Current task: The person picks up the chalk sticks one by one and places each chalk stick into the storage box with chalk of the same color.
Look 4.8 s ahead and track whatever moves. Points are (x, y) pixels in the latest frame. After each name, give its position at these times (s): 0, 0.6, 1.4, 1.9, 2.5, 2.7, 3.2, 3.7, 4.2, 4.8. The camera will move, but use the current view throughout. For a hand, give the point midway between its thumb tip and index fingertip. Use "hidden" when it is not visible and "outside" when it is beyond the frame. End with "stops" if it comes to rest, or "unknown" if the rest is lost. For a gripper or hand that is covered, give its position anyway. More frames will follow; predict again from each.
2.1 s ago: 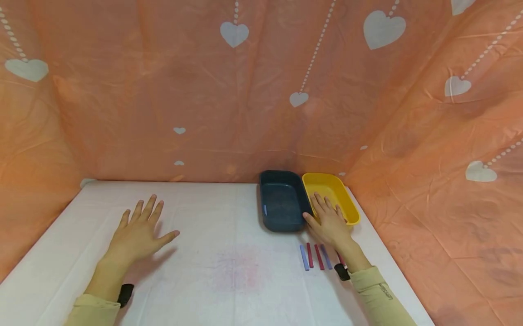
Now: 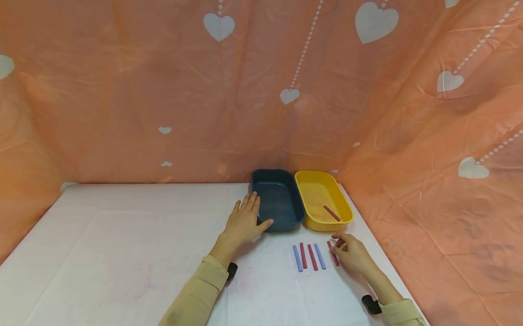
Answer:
red chalk stick: (333, 254) (334, 254) (334, 253) (333, 238) (325, 206) (321, 204) (315, 209) stops
right hand: (328, 245) (327, 247) (326, 245) (328, 229) (321, 200) (317, 197) (309, 201) (306, 206) (306, 207) (309, 204)

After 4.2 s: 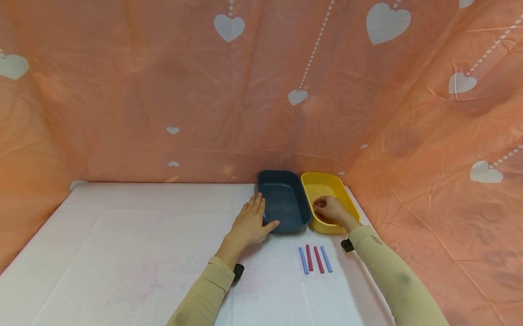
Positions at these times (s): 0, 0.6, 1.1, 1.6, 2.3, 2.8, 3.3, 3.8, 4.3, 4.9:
blue chalk stick: (326, 259) (326, 259) (326, 259) (326, 259) (326, 259) (327, 260) (326, 260) (326, 258) (321, 245) (306, 223)
right hand: (312, 208) (315, 205) (321, 205) (326, 219) (320, 244) (318, 249) (317, 249) (318, 246) (313, 233) (300, 213)

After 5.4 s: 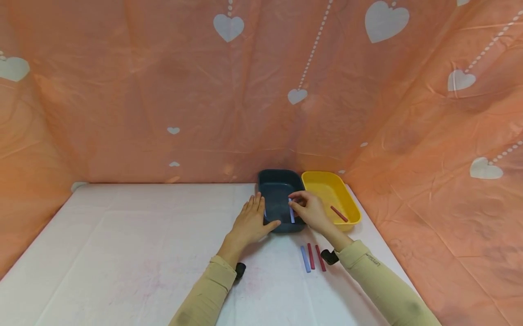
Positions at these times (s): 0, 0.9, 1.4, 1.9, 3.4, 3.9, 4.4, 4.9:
blue chalk stick: (292, 211) (275, 213) stops
right hand: (286, 201) (271, 204) (268, 206) (267, 207) (285, 206) (303, 219) (316, 237) (315, 248)

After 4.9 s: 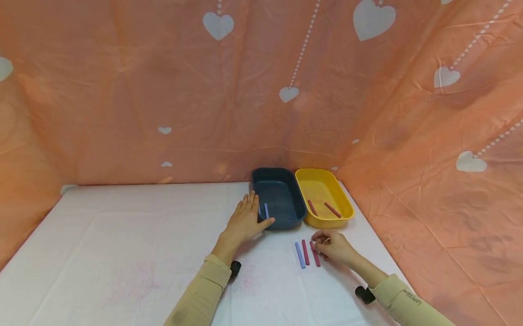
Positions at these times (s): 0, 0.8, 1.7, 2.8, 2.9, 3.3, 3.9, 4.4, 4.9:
red chalk stick: (315, 254) (316, 255) (319, 249) (323, 210) (324, 208) (322, 204) (320, 207) stops
right hand: (309, 245) (308, 247) (313, 239) (320, 202) (320, 199) (317, 194) (315, 201) (313, 203) (312, 205)

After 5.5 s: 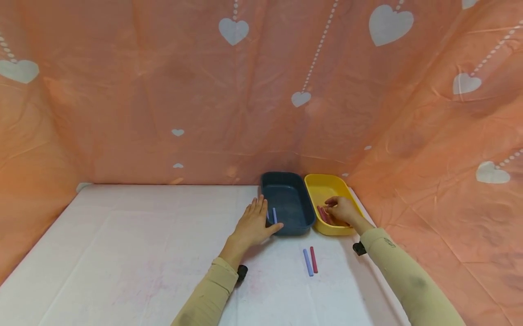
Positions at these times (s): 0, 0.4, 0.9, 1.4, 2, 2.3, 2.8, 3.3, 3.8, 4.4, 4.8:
red chalk stick: (314, 259) (314, 259) (314, 259) (314, 259) (314, 259) (314, 259) (315, 260) (315, 259) (316, 257) (320, 245) (326, 233)
right hand: (322, 208) (322, 207) (323, 209) (323, 223) (310, 243) (308, 248) (306, 251) (307, 250) (308, 247) (315, 235) (320, 224)

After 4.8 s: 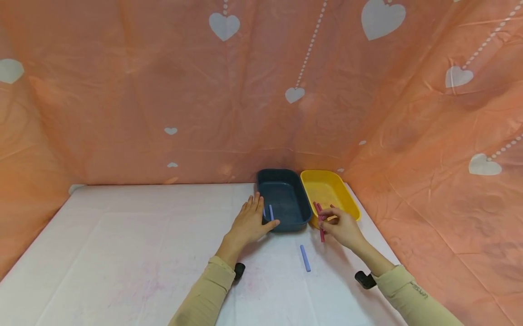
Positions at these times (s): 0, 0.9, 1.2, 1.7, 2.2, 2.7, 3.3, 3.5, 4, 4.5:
red chalk stick: (322, 229) (331, 206) (330, 206) (329, 210) stops
right hand: (316, 220) (326, 197) (325, 198) (323, 202) (321, 205) (320, 206) (321, 205) (322, 204) (321, 203) (318, 208)

